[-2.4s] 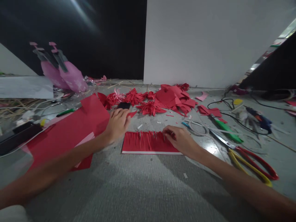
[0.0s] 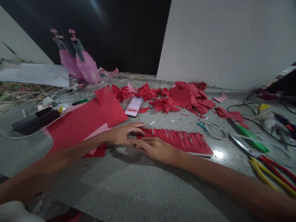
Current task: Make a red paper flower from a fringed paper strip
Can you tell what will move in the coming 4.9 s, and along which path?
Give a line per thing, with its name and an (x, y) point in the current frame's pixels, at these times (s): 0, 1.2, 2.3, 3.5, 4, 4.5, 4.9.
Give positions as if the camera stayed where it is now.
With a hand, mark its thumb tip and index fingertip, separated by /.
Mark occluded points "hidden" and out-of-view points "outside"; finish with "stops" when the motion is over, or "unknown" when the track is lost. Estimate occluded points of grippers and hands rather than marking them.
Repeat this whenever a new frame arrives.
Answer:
red fringed paper strip: (175, 141) (175, 142) (177, 144) (177, 142) (178, 142) (178, 142) (183, 144)
white tape backing strip: (191, 154) (196, 157) (194, 158) (194, 157) (195, 157) (191, 157) (187, 155)
left hand: (138, 145)/(146, 136) (136, 144)/(146, 136) (142, 141)/(143, 146) (142, 142)/(142, 143) (142, 141)/(141, 144) (147, 143)/(144, 145) (163, 165)/(163, 168)
right hand: (140, 149)/(129, 142) (138, 150)/(126, 138) (143, 142)/(138, 134) (146, 142)/(146, 133) (146, 143)/(145, 133) (150, 146)/(146, 146) (173, 176)/(162, 169)

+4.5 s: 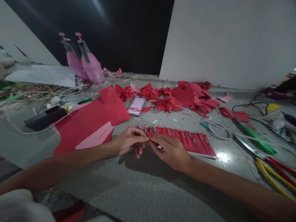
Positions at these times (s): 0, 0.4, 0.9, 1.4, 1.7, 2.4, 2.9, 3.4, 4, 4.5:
red fringed paper strip: (179, 139) (184, 141) (189, 143) (189, 143) (188, 143) (188, 144) (185, 141) stops
left hand: (149, 140)/(146, 142) (164, 160)/(164, 164) (174, 158)/(171, 162) (173, 161)/(170, 165) (173, 163)/(170, 166) (174, 163)/(169, 167) (172, 163)/(167, 166) (173, 165)/(168, 168) (172, 170)/(168, 174) (174, 167)/(171, 171)
right hand: (152, 143)/(148, 143) (174, 172)/(163, 165) (185, 180)/(173, 166) (185, 183)/(174, 169) (184, 183)/(174, 168) (183, 185)/(174, 169) (178, 169)/(170, 164) (176, 164)/(170, 162) (176, 166)/(170, 168) (176, 165)/(171, 166)

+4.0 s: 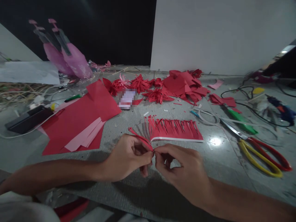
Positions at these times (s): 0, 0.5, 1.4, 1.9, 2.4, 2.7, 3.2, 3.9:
red fringed paper strip: (168, 129) (168, 131) (166, 131) (164, 130) (155, 130) stops
left hand: (156, 158)/(153, 162) (158, 155)/(155, 159) (156, 149)/(155, 160) (133, 143)/(127, 147) (127, 136)/(129, 134) (126, 139)/(128, 134) stops
right hand: (160, 153)/(154, 157) (159, 153)/(154, 154) (157, 153)/(155, 160) (146, 145)/(139, 142) (128, 143)/(122, 140) stops

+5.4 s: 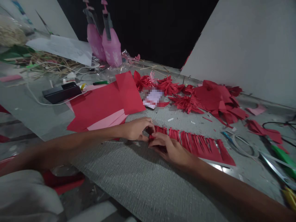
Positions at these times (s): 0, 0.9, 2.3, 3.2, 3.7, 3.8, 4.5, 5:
right hand: (154, 148)/(149, 136) (154, 148)/(148, 143) (153, 148)/(146, 141) (156, 149)/(150, 139) (156, 148)/(150, 141) (155, 148)/(149, 143) stops

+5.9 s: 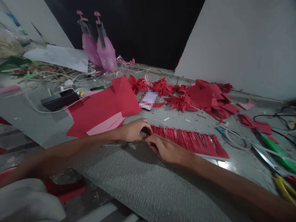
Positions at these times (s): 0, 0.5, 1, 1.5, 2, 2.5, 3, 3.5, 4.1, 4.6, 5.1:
red fringed paper strip: (183, 139) (183, 138) (180, 138) (181, 137) (180, 137) (180, 137) (179, 137) (190, 143) (190, 142) (199, 140) (225, 134)
white tape backing strip: (201, 155) (169, 148) (205, 152) (218, 153) (234, 160) (261, 173) hidden hidden outside stops
left hand: (148, 141)/(152, 136) (150, 140)/(152, 135) (151, 135)/(150, 129) (147, 131)/(146, 125) (146, 130)/(145, 124) (146, 130)/(145, 124) (145, 130)/(145, 124) (156, 133)/(154, 128) (166, 148)/(168, 131) (180, 156)/(179, 132) (174, 124)/(178, 114)
right hand: (151, 146)/(145, 145) (177, 151)/(167, 148) (222, 155)/(208, 154) (264, 161)/(257, 162) (286, 172)/(281, 172) outside unknown

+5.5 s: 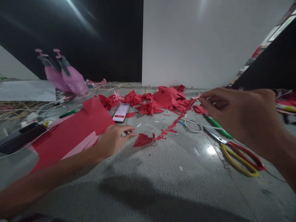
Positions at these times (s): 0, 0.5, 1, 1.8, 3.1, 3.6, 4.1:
red fringed paper strip: (166, 132) (171, 138) (174, 131) (165, 127) (164, 149) stops
left hand: (136, 136)/(135, 131) (157, 173)/(146, 156) (145, 152)/(144, 153) (131, 120)/(128, 123) (128, 158)/(131, 157) (128, 157)/(129, 158) (128, 159)/(129, 159)
right hand: (206, 98)/(203, 99) (204, 97)/(205, 98) (214, 94)/(215, 96) (203, 116)/(207, 118) (211, 170)/(203, 163) (211, 162)/(208, 160) (195, 142)/(187, 135)

